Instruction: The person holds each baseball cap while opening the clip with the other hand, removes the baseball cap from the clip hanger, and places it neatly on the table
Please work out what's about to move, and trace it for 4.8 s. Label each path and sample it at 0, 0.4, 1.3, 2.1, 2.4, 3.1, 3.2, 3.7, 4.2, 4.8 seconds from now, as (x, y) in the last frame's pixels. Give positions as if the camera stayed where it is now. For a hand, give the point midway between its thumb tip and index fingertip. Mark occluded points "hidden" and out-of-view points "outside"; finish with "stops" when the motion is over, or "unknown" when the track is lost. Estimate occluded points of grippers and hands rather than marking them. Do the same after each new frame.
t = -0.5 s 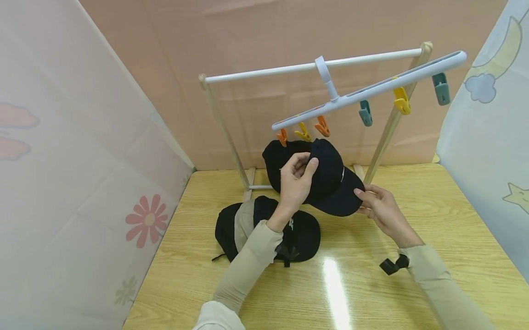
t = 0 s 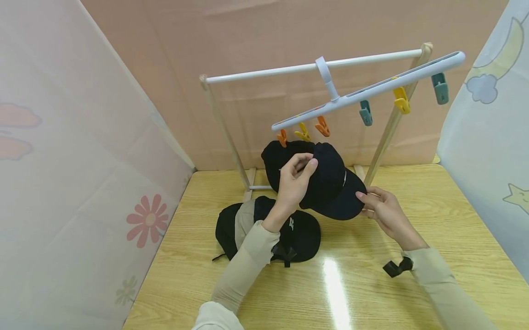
black baseball cap with white logo: (333, 182) (332, 187) (331, 196) (324, 205) (321, 207) (317, 211) (317, 211) (313, 214) (309, 215) (307, 219)
left hand: (320, 160) (319, 166) (316, 175) (307, 184) (304, 187) (298, 191) (297, 191) (292, 194) (287, 194) (285, 200)
right hand: (364, 194) (365, 197) (364, 203) (357, 207) (355, 209) (351, 212) (351, 212) (347, 215) (342, 215) (340, 218)

